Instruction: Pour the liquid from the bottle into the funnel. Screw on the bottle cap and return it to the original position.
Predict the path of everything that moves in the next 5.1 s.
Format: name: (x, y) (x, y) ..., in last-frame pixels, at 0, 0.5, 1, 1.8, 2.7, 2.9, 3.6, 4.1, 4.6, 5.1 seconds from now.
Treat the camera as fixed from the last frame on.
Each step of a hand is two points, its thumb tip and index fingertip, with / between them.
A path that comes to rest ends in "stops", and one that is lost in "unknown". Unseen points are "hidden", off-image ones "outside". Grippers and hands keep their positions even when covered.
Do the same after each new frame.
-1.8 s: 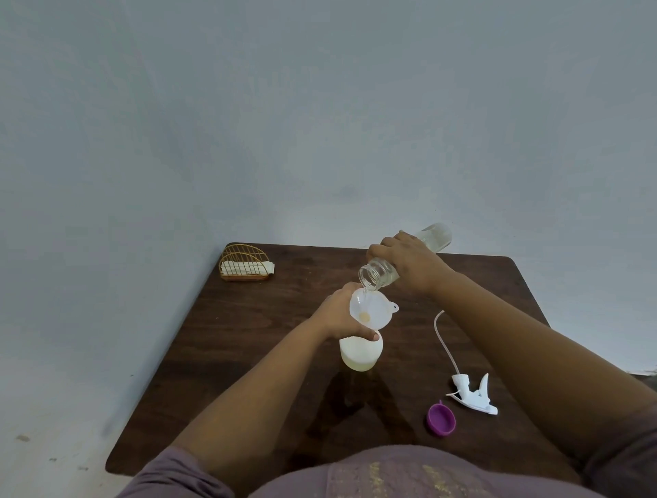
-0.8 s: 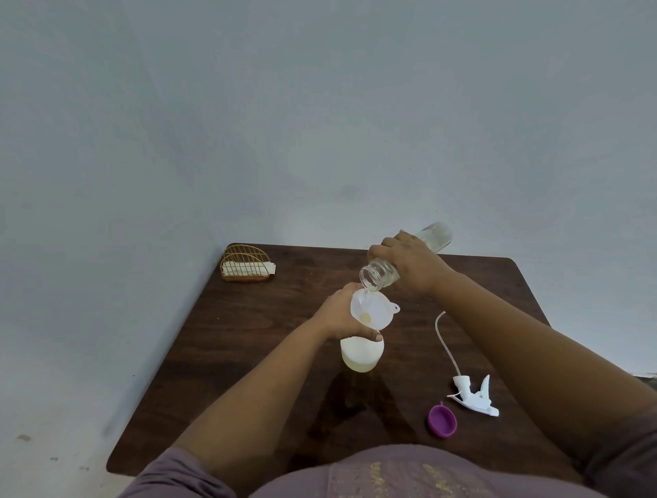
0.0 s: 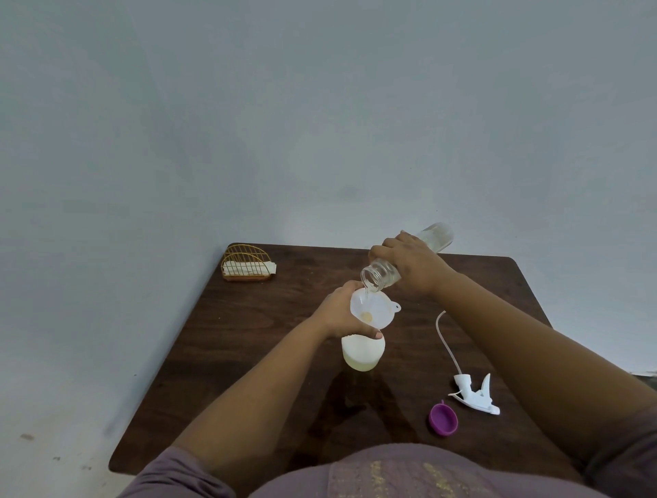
clear bottle: (406, 256) (390, 268) (422, 318) (301, 397) (289, 386) (288, 397) (286, 393) (287, 397) (288, 390) (285, 392)
purple bottle cap: (442, 419) (442, 419) (442, 419) (442, 419) (300, 344) (286, 352) (281, 360) (280, 355) (281, 360) (279, 352)
left hand: (382, 333)/(364, 287) (378, 331)/(356, 281) (370, 306)/(347, 274) (325, 388)/(315, 358) (309, 383)/(303, 355) (300, 380)/(299, 353) (302, 386)/(303, 350) (303, 387)/(305, 353) (305, 384)/(306, 352) (301, 388)/(304, 360)
right hand: (385, 276)/(372, 259) (373, 287)/(378, 263) (404, 319)/(415, 286) (355, 413)/(384, 371) (286, 350)/(302, 337) (278, 377)/(266, 342) (282, 375)/(281, 339) (270, 359)/(292, 358) (286, 372)/(276, 341) (256, 357)/(298, 351)

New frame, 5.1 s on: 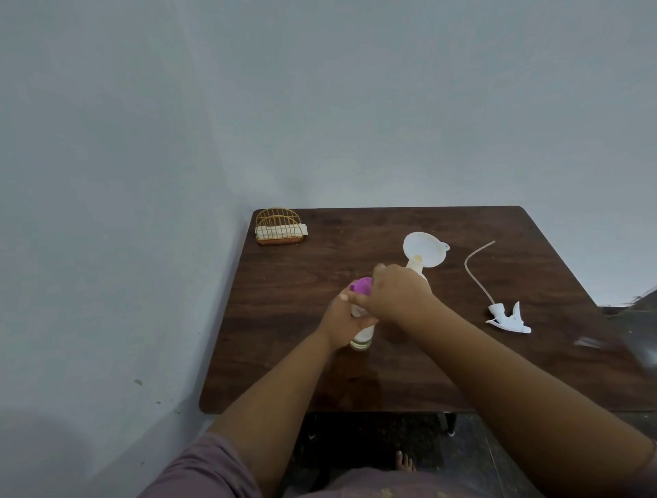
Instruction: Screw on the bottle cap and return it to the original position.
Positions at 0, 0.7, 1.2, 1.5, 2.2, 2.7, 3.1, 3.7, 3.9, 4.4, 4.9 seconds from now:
clear bottle: (361, 324) (363, 334) (362, 330) (360, 333) stops
purple bottle cap: (362, 286) (360, 285) (359, 284) hidden hidden hidden hidden hidden (352, 299) hidden hidden
left hand: (378, 318)/(372, 297) (374, 308)/(374, 295) (376, 313)/(374, 296) (364, 306)/(368, 299) (370, 307)/(367, 294) (373, 314)/(368, 305) stops
right hand: (344, 292)/(376, 286) (354, 283)/(361, 280) (338, 279)/(363, 293) (345, 297)/(355, 285) (350, 285)/(360, 282) (344, 294)/(354, 286) (344, 285)/(354, 283) (347, 286)/(360, 287) (340, 294)/(354, 286) (347, 286)/(360, 287) (346, 285)/(358, 284)

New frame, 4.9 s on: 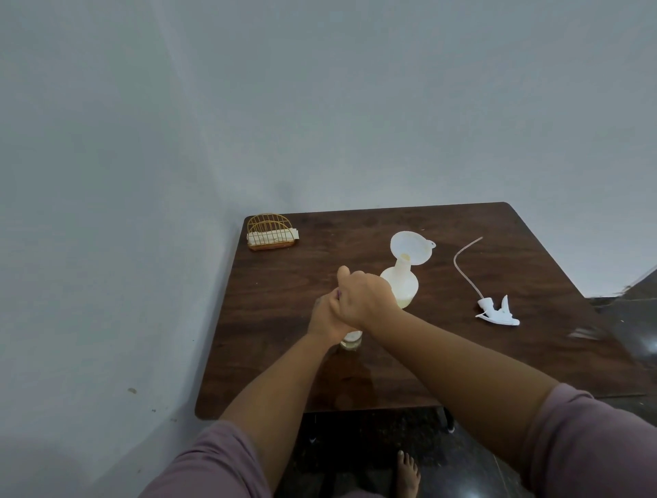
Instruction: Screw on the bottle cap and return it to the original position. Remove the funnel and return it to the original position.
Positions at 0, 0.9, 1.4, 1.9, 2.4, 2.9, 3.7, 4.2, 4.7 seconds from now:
clear bottle: (352, 337) (349, 317) (351, 313) (339, 259) (321, 202) (317, 212) stops
purple bottle cap: hidden (348, 290) (348, 285) (334, 226) (319, 173) (314, 184) stops
left hand: (361, 312)/(354, 301) (363, 331)/(348, 311) (371, 317)/(357, 299) (355, 258)/(342, 240) (329, 192)/(317, 178) (321, 202)/(312, 189) (322, 205)/(295, 187) (373, 248)/(354, 223) (417, 270)/(397, 256)
right hand: (334, 285)/(346, 285) (349, 315)/(337, 273) (346, 315)/(347, 272) (333, 247)/(334, 219) (317, 189)/(320, 168) (313, 198)/(315, 179) (326, 196)/(327, 167) (394, 202)/(402, 192) (414, 244)/(419, 238)

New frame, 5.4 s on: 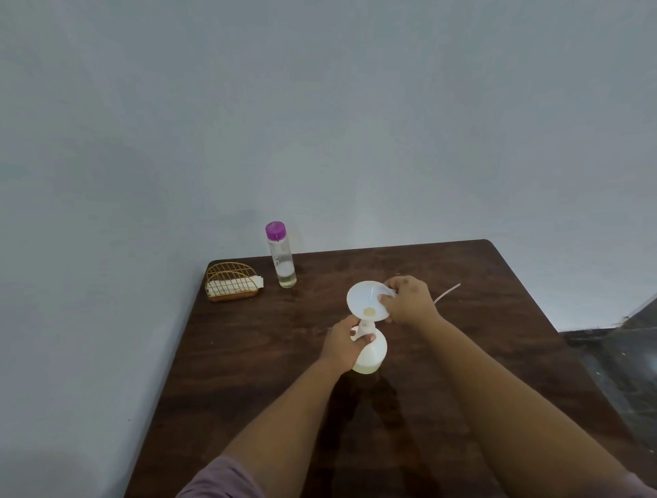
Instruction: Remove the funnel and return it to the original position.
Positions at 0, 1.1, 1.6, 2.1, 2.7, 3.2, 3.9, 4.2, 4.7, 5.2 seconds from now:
white plastic funnel: (370, 301) (378, 282) (377, 298) (386, 286) (351, 264) (340, 241) (336, 263) (337, 271) stops
left hand: (374, 333)/(363, 317) (370, 335)/(366, 317) (372, 335)/(364, 317) (340, 296)/(339, 284) (333, 264)/(334, 263) (323, 233)/(328, 240) (336, 272)/(327, 256) (333, 279)/(329, 264) stops
right hand: (382, 293)/(384, 286) (387, 289)/(385, 284) (387, 295)/(392, 288) (400, 288)/(399, 279) (373, 245)/(364, 256) (361, 236)/(358, 242) (351, 262)/(350, 260) (354, 266)/(350, 266) (354, 269)/(352, 266) (352, 273)/(352, 262)

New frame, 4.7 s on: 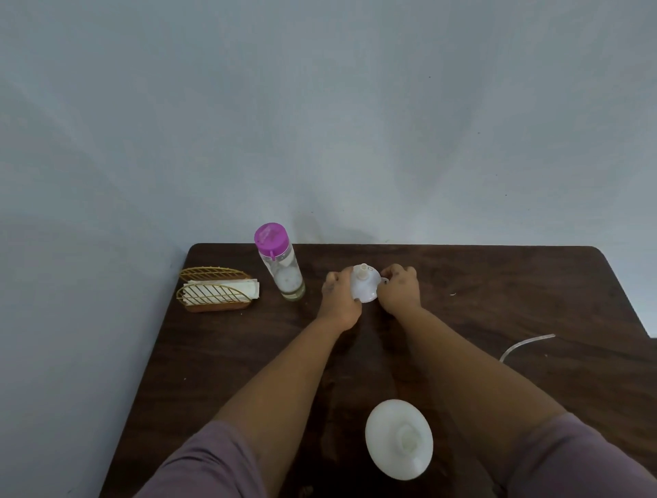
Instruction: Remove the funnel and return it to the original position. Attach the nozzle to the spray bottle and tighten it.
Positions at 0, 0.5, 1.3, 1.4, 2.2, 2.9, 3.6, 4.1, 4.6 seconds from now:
white spray nozzle with tube: outside outside outside outside outside outside outside outside (411, 421)
left hand: (355, 300)/(350, 266) (363, 319)/(349, 290) outside outside outside outside outside/(383, 474) outside/(388, 464) (414, 461)/(387, 407)
right hand: (389, 283)/(386, 275) (389, 308)/(390, 288) outside outside outside/(546, 497) outside outside outside (418, 460)/(424, 423)

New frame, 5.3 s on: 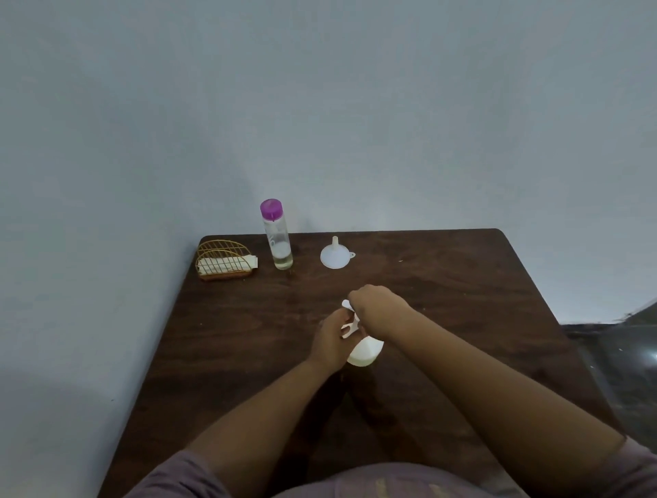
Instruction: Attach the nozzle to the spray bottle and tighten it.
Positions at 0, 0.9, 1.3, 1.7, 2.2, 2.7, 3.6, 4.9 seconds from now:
white spray nozzle with tube: (350, 307) (361, 316) (366, 315) (364, 313) (360, 313) (361, 313) stops
left hand: (369, 328)/(360, 323) (363, 322)/(364, 308) (365, 322)/(366, 310) stops
right hand: (365, 318)/(359, 312) (369, 309)/(356, 295) (362, 320)/(361, 305) (366, 323)/(378, 322) (365, 324)/(365, 307) (366, 326)/(363, 313) (353, 319)/(374, 321) (359, 330)/(363, 310)

